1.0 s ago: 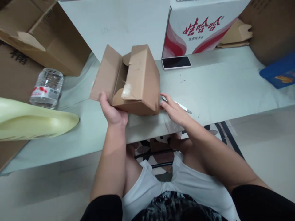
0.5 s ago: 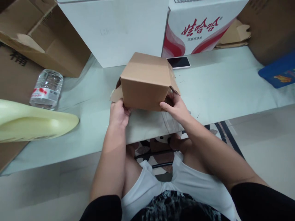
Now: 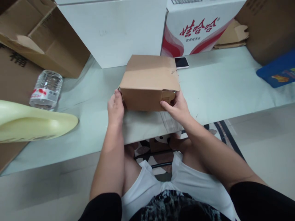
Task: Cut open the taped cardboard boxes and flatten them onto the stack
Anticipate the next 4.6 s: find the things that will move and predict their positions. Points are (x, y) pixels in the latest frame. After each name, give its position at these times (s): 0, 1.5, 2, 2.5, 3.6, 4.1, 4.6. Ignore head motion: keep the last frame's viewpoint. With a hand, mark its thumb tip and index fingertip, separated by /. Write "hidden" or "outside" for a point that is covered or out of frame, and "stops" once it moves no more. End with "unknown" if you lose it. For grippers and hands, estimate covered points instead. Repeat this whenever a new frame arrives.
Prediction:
small brown cardboard box: (149, 83) (141, 100) (161, 127) (159, 123) outside (288, 1) (236, 25)
left hand: (112, 89)/(125, 92) (104, 92)/(105, 92) (127, 106)/(128, 103) (119, 100)/(118, 97) (107, 85)/(110, 84) (122, 86)/(127, 89) (132, 86)/(135, 91)

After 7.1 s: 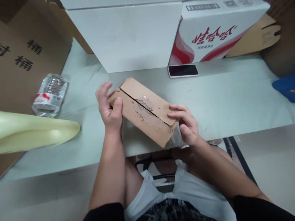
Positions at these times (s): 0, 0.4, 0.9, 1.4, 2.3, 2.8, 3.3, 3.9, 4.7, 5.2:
taped cardboard box with torn patch: (145, 112) (146, 114) (140, 88) (154, 96) (149, 99) (154, 98) stops
white utility knife: (182, 114) (182, 114) (182, 114) (185, 109) (192, 99) (225, 128) (207, 134) (200, 136) (205, 139) (210, 144)
left hand: (122, 99)/(114, 87) (124, 103)/(128, 95) (108, 96)/(126, 107) (129, 103)/(126, 95) (134, 110)/(136, 99) (141, 114)/(143, 98) (144, 114)/(145, 98) stops
right hand: (180, 126)/(166, 117) (185, 121)/(171, 105) (176, 129)/(164, 108) (175, 120)/(165, 110) (188, 97)/(187, 93) (200, 128)/(208, 129) (190, 132)/(191, 128) (178, 122)/(179, 129) (181, 124)/(180, 132) (184, 126)/(182, 135)

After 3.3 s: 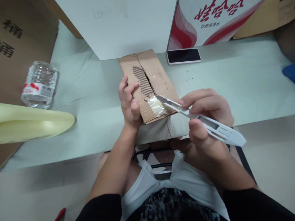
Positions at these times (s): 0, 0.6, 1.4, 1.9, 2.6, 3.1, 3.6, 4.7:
taped cardboard box with torn patch: (148, 87) (148, 87) (149, 87) (150, 87) (153, 88) (155, 88) stops
white utility knife: (203, 121) (195, 124) (200, 127) (205, 132) (214, 140) (224, 146) (235, 150) (263, 145)
right hand: (184, 119)/(187, 116) (172, 110)/(173, 118) (175, 111)/(174, 121) (179, 114)/(176, 123) (184, 117)/(179, 125) (189, 121)/(185, 131) (193, 123)/(187, 131) (226, 119)/(220, 135)

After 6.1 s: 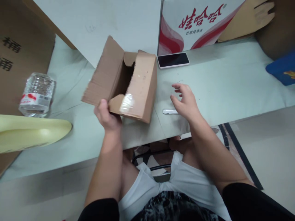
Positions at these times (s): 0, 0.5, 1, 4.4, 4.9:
taped cardboard box with torn patch: (125, 83) (137, 119) (143, 120) (136, 90) (137, 98)
right hand: (172, 96)/(171, 87) (181, 102)/(169, 91) (179, 104)/(167, 87) (147, 120)/(148, 107) (139, 126)/(141, 123)

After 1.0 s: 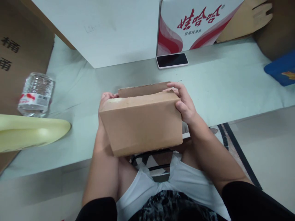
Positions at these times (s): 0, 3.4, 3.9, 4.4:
taped cardboard box with torn patch: (142, 120) (134, 90) (134, 98) (120, 109)
right hand: (177, 104)/(165, 87) (145, 120)/(146, 107) (137, 126)/(140, 123) (151, 131)/(153, 132)

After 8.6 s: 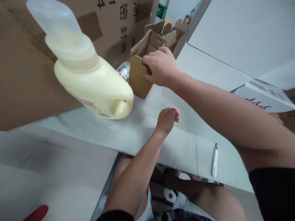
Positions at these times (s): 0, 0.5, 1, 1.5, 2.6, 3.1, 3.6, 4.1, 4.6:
cardboard box with shiny tape patches: (147, 64) (181, 99) (182, 119) (175, 115) (183, 97) (194, 116) (185, 115) (188, 115) (190, 116)
white utility knife: (215, 161) (215, 161) (215, 161) (215, 161) (215, 161) (215, 158) (215, 155) (215, 152) (285, 168)
left hand: (175, 111)/(178, 116) (158, 100)/(155, 92) (184, 101)/(187, 104) (196, 107)/(187, 103) (179, 104)/(174, 106) (195, 130)/(186, 134) (211, 135)/(210, 126) (210, 135)/(209, 125) (214, 135)/(211, 127)
right hand: (145, 76)/(145, 70) (219, 123)/(216, 126) (237, 149)/(264, 142) (230, 143)/(232, 133) (237, 149)/(229, 127) (248, 146)/(236, 140) (230, 143)/(222, 141) (212, 150)/(210, 144) (270, 157)/(262, 142)

